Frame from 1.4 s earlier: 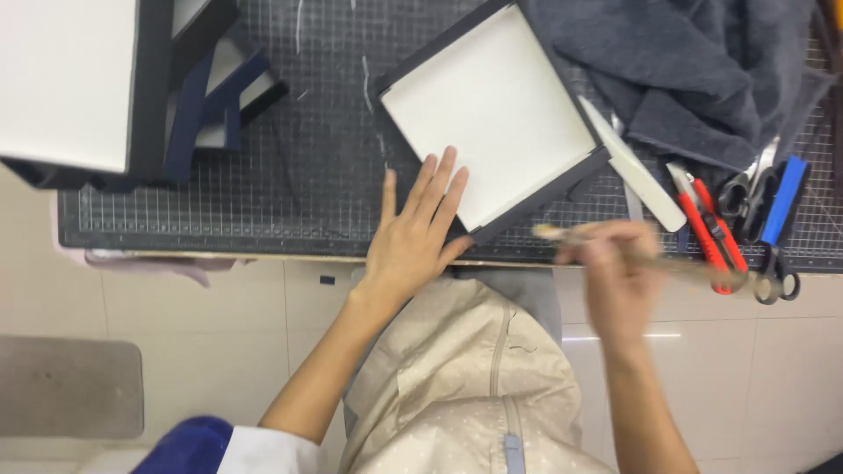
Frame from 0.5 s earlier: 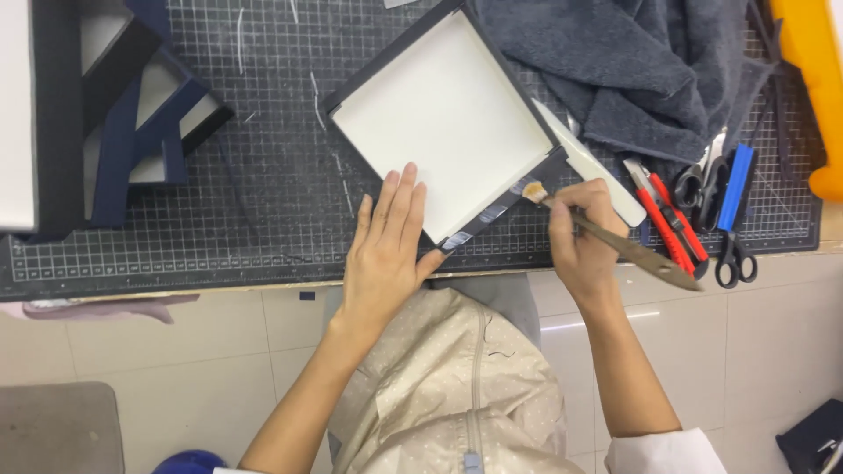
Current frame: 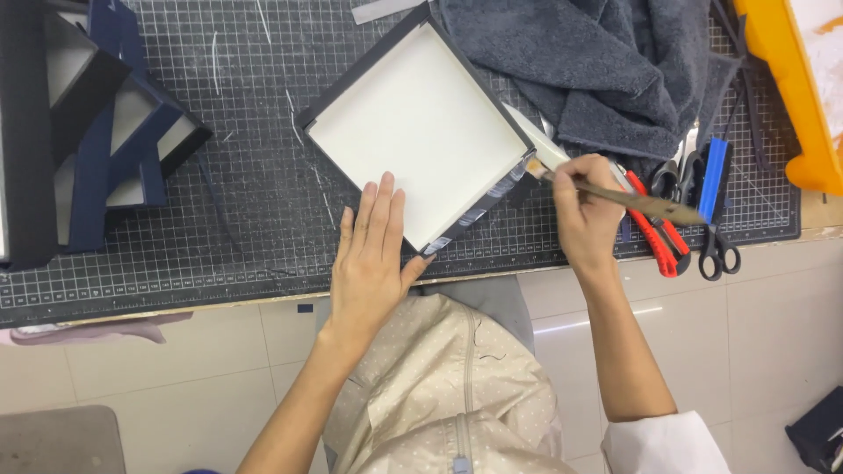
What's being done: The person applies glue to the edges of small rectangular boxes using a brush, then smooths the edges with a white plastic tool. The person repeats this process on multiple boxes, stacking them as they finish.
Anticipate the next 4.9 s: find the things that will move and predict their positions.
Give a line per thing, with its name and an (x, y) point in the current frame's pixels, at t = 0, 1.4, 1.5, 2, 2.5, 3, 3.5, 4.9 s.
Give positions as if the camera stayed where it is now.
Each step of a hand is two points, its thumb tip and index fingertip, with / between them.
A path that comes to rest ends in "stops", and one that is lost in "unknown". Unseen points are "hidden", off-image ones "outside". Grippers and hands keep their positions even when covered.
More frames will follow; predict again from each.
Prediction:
wooden glue brush: (615, 196) (491, 316) (528, 307) (561, 257) (522, 307) (630, 180) (663, 162) (664, 133)
left hand: (436, 257)/(400, 192) (433, 301)/(402, 191) (432, 300)/(402, 191) (428, 301)/(402, 191) (427, 300)/(402, 191) (429, 297)/(409, 196) (431, 296)/(408, 196) (504, 174)/(499, 105)
right hand: (563, 169)/(562, 175) (448, 278)/(446, 276) (461, 264)/(459, 269) (508, 217)/(501, 225) (466, 266)/(464, 277) (572, 149)/(567, 160) (597, 132)/(586, 142) (585, 120)/(588, 131)

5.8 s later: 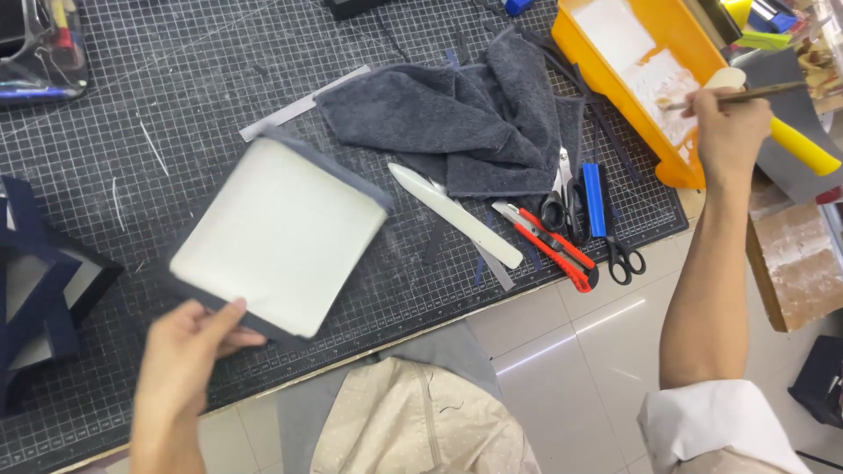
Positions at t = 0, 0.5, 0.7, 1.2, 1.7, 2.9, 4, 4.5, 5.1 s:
wooden glue brush: (732, 96) (580, 236) (504, 306) (480, 360) (507, 268) (495, 321) (521, 208) (511, 201) (519, 201)
square navy box with white interior: (281, 234) (316, 249) stops
left hand: (245, 302)/(247, 315) (424, 337)/(437, 308) (387, 357)/(376, 333) (364, 354)/(329, 311) (361, 352)/(328, 309) (369, 350)/(332, 309) (376, 353)/(340, 317) stops

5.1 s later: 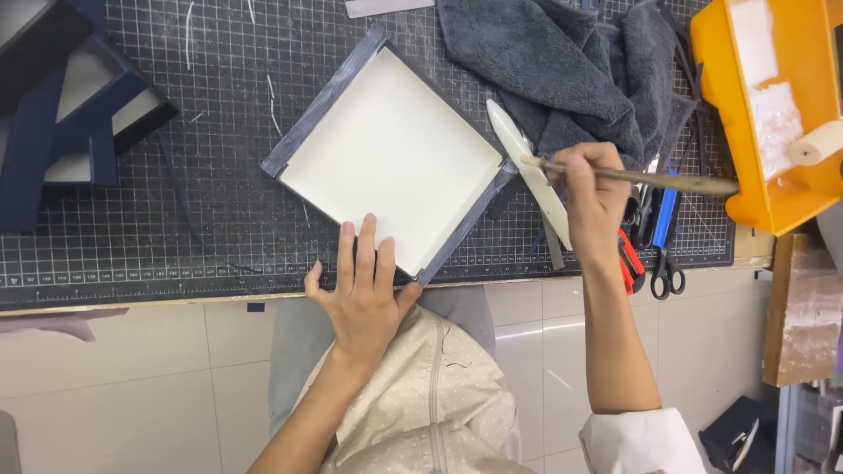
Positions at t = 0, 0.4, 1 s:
wooden glue brush: (631, 176) (581, 202) (571, 273)
left hand: (427, 288)/(390, 243) (429, 287)/(391, 241) (418, 271)/(395, 225)
right hand: (566, 155)/(552, 167) (517, 187)/(509, 197) (510, 262)/(500, 272)

